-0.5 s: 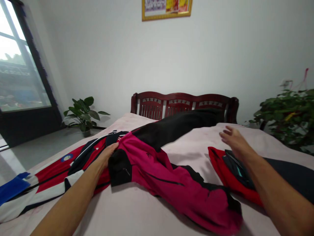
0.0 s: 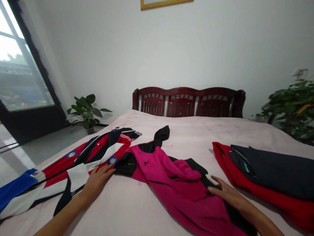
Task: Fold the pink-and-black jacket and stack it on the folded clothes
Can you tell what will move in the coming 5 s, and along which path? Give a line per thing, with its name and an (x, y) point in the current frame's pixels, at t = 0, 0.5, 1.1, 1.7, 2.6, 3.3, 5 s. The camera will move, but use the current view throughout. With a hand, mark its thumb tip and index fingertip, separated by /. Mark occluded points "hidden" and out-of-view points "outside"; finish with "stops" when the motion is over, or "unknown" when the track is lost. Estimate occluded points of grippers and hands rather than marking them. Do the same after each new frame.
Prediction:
pink-and-black jacket: (174, 184) (176, 184) (171, 165) (170, 163) (159, 156) (158, 180) (184, 184)
left hand: (108, 176)/(116, 170) (121, 156)/(121, 152) (116, 140)/(114, 138) (126, 161)/(129, 155) (119, 164)/(125, 158) (100, 191)/(107, 191) (159, 214)/(168, 206)
right hand: (209, 184)/(206, 175) (216, 196)/(209, 169) unknown

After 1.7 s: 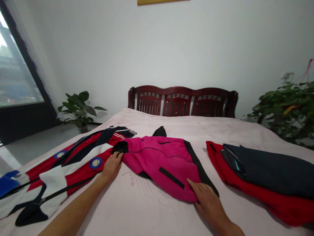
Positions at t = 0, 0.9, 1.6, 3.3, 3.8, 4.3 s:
pink-and-black jacket: (164, 162) (154, 155) (152, 180) (178, 183) (181, 185) (168, 172)
left hand: (119, 161)/(123, 155) (112, 164)/(118, 158) (90, 192)/(98, 192) (152, 214)/(160, 206) (132, 169)/(136, 170) (121, 147)/(121, 142)
right hand: (201, 200)/(188, 183) (181, 170)/(178, 162) (221, 195)/(215, 190) unknown

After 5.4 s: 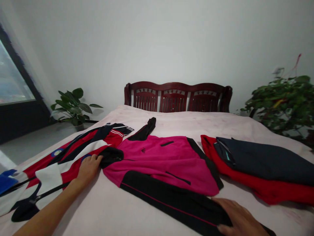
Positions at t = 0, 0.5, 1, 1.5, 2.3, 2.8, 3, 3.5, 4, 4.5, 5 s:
pink-and-black jacket: (164, 167) (167, 165) (165, 163) (167, 175) (165, 173) (163, 171) (167, 175) (167, 174) (167, 175) (165, 167) (159, 163)
left hand: (99, 163)/(103, 159) (121, 159)/(121, 163) (121, 169)/(124, 164) (98, 194)/(109, 185) (126, 179)/(126, 178) (125, 180)/(125, 180) (124, 180)/(125, 178) (125, 178)/(125, 176) (128, 179)/(125, 174) (129, 157)/(131, 158) (126, 164)/(125, 161)
right hand: (221, 220)/(212, 199) (219, 152)/(211, 150) (208, 177)/(209, 177) (229, 183)/(229, 183) (185, 183)/(188, 171) (186, 184)/(188, 172) (186, 183)/(189, 172) (186, 183)/(188, 172) (192, 193)/(189, 178) (211, 192)/(202, 186) (195, 165)/(191, 161)

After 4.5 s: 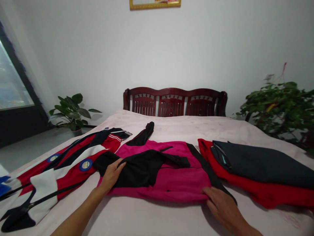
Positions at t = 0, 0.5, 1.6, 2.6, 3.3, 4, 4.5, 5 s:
pink-and-black jacket: (162, 170) (157, 166) (158, 167) (159, 167) (162, 175) (160, 176) (160, 174) (159, 180)
left hand: (126, 161)/(128, 162) (124, 168)/(123, 166) (99, 191)/(107, 188) (115, 189)/(132, 179) (136, 181)/(141, 166) (133, 150)/(133, 146) (126, 150)/(127, 148) (120, 163)/(119, 159)
right hand: (208, 196)/(199, 189) (192, 168)/(188, 164) (216, 189)/(206, 182) (217, 192)/(197, 176) (188, 173)/(182, 161) (182, 148)/(182, 146) (185, 149)/(182, 149) (200, 165)/(193, 164)

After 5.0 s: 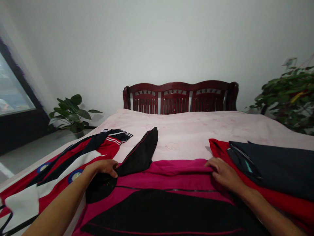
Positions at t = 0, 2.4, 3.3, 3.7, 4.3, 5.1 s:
left hand: (117, 173)/(116, 167) (137, 185)/(146, 178) (128, 180)/(133, 179) (137, 174)/(141, 173) (162, 178)/(160, 166) (158, 184)/(154, 170)
right hand: (216, 175)/(206, 173) (161, 140)/(160, 141) (205, 171)/(208, 170) (211, 170)/(213, 169) (192, 171)/(191, 160) (203, 173)/(203, 163)

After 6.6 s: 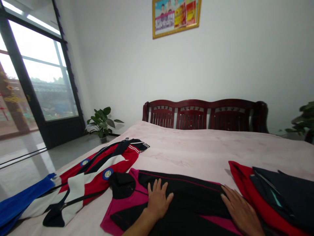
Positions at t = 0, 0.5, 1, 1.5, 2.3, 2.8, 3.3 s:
pink-and-black jacket: (177, 206) (175, 206) (178, 218) (174, 217) (176, 218) (165, 212) (151, 206)
left hand: (171, 192)/(167, 183) (156, 184)/(151, 174) (168, 186)/(165, 176) (222, 223)/(212, 202) (220, 221)/(212, 203) (191, 187)/(197, 184) (137, 182)/(140, 177)
right hand: (224, 201)/(220, 189) (230, 197)/(233, 191) (242, 210)/(241, 210) (254, 223)/(259, 233) (263, 224)/(249, 226) (215, 180)/(196, 182) (167, 190)/(162, 188)

